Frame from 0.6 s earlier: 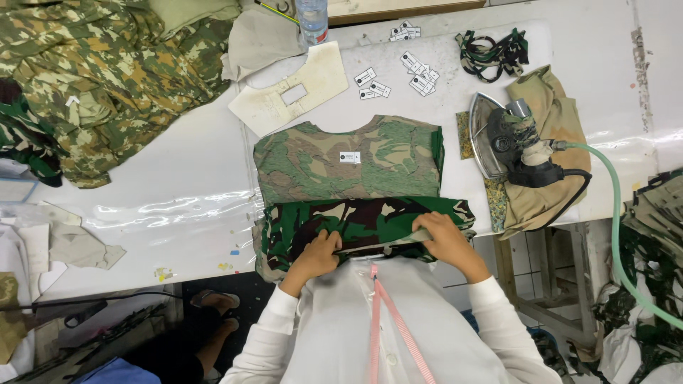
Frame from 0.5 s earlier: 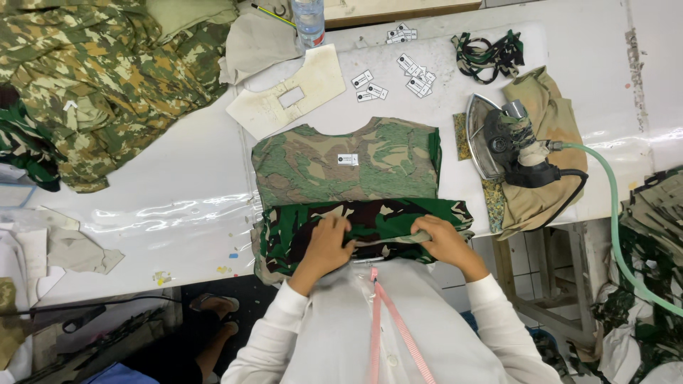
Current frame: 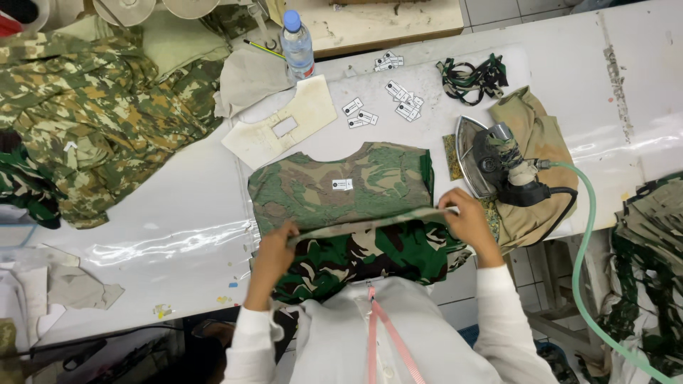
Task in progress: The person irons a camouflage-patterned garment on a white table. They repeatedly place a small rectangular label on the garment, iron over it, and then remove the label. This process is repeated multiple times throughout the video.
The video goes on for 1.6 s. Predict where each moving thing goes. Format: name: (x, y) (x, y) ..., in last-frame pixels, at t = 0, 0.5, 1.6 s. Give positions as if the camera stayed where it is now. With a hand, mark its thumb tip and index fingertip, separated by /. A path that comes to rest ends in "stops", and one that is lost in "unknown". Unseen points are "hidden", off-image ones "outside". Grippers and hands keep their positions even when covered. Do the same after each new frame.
green camouflage shirt panel: (368, 233) (342, 188) (348, 187)
left hand: (291, 249)/(296, 236) (311, 170)/(289, 164) (309, 182)/(287, 162)
right hand: (442, 212)/(440, 209) (381, 162)/(379, 145) (421, 168)/(425, 162)

